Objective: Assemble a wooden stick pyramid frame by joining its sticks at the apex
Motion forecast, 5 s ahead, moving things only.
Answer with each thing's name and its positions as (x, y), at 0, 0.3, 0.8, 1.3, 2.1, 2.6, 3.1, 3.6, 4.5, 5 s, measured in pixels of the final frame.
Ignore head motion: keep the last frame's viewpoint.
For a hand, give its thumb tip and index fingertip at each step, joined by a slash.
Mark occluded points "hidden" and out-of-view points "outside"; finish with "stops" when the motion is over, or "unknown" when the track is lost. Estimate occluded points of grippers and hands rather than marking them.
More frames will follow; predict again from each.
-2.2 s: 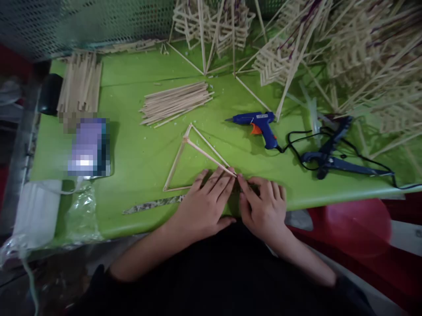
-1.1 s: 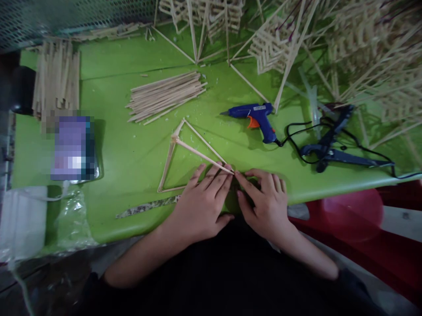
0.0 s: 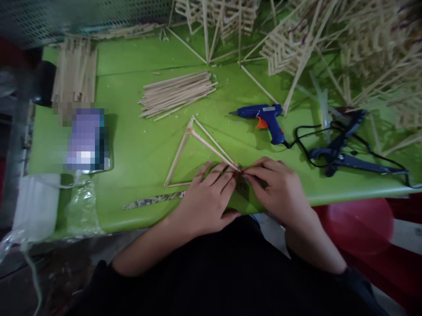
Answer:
wooden stick pyramid frame: (196, 154) (199, 154) (200, 153) (200, 152) (197, 153) (198, 153) (197, 152) (197, 152) (199, 153) (206, 153)
left hand: (239, 210)/(238, 176) (240, 211)/(239, 175) (241, 210)/(239, 174) (240, 210)/(239, 173) (239, 206)/(240, 173) (239, 203)/(240, 172) (238, 206)/(239, 173) (238, 206)/(240, 174) (242, 209)/(237, 172) (166, 201)/(163, 194)
right hand: (249, 174)/(242, 174) (248, 171)/(244, 174) (247, 174)/(243, 175) (245, 183)/(242, 172) (245, 193)/(241, 171) (240, 196)/(243, 172) (243, 197)/(246, 172) (243, 193)/(244, 174) (242, 188)/(248, 171) (224, 204)/(221, 198)

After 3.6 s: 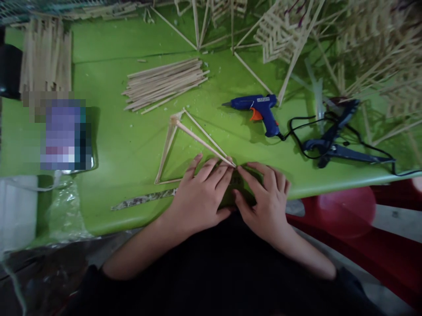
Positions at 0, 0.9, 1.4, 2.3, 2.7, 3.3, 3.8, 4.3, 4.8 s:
wooden stick pyramid frame: (189, 147) (191, 148) (197, 148) (207, 144) (206, 144) (203, 145) (206, 144) stops
left hand: (233, 201)/(233, 169) (236, 204)/(231, 167) (158, 200)/(153, 193) (170, 198)/(159, 182) (159, 190)/(160, 184) (157, 191)/(161, 184) (153, 190)/(161, 185) (155, 194)/(162, 187) (155, 198)/(160, 186)
right hand: (238, 188)/(237, 168) (236, 183)/(242, 165) (218, 200)/(214, 194) (170, 180)/(168, 183) (170, 181)/(167, 183) (169, 189)/(164, 183) (170, 198)/(162, 187) (170, 200)/(165, 189) (170, 203)/(164, 191)

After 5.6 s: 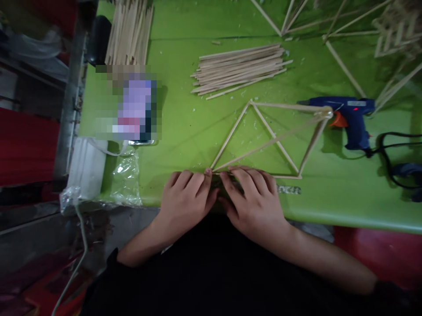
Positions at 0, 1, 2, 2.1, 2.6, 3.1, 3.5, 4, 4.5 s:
wooden stick pyramid frame: (272, 141) (270, 142) (261, 144) (260, 143) (257, 147) (257, 146) (258, 146) (263, 144) (265, 144)
left hand: (214, 186)/(211, 172) (204, 175)/(211, 172) (186, 164)/(185, 166) (160, 139)/(160, 138) (142, 89)/(140, 92) unknown

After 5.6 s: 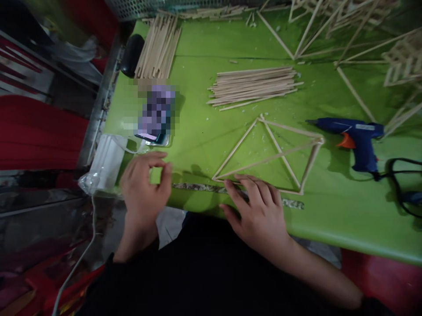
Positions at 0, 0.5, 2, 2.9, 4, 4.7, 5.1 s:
wooden stick pyramid frame: (271, 156) (270, 157) (273, 156) (269, 153) (256, 158) stops
left hand: (172, 166)/(168, 167) (154, 151)/(154, 149) (211, 176)/(215, 177) (211, 163)/(215, 160) (250, 123)/(249, 124) (256, 123)/(250, 126) (256, 123)/(251, 121)

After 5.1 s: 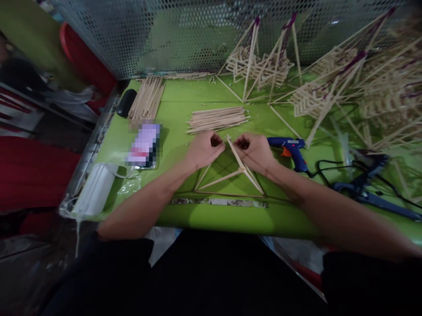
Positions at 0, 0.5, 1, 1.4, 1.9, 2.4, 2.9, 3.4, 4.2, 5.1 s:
wooden stick pyramid frame: (229, 169) (230, 174) (229, 173) (229, 173) (229, 175) stops
left hand: (225, 145)/(221, 144) (227, 135)/(228, 130) (228, 133)/(226, 133) (229, 135)/(225, 135) (225, 139)/(221, 141) (229, 138)/(221, 140) (231, 136)/(222, 142) (232, 139)/(224, 142) (228, 139)/(225, 142) (224, 138)/(223, 142)
right hand: (230, 147)/(234, 149) (227, 145)/(234, 146) (228, 145)/(233, 147) (228, 145)/(233, 148) (227, 147)/(232, 148) (225, 134)/(230, 142) (224, 135)/(230, 143) (224, 135)/(231, 143) (227, 133)/(231, 142) (225, 138)/(227, 140)

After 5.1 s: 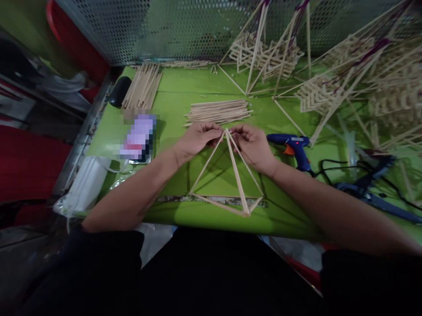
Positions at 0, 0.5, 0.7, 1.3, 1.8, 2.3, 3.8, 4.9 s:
right hand: (225, 133)/(227, 136) (221, 140)/(227, 135) (225, 137)/(225, 134) (228, 140)/(222, 136) (227, 141)/(221, 138) (225, 142)/(225, 128) (226, 140)/(218, 135) (227, 140)/(220, 132)

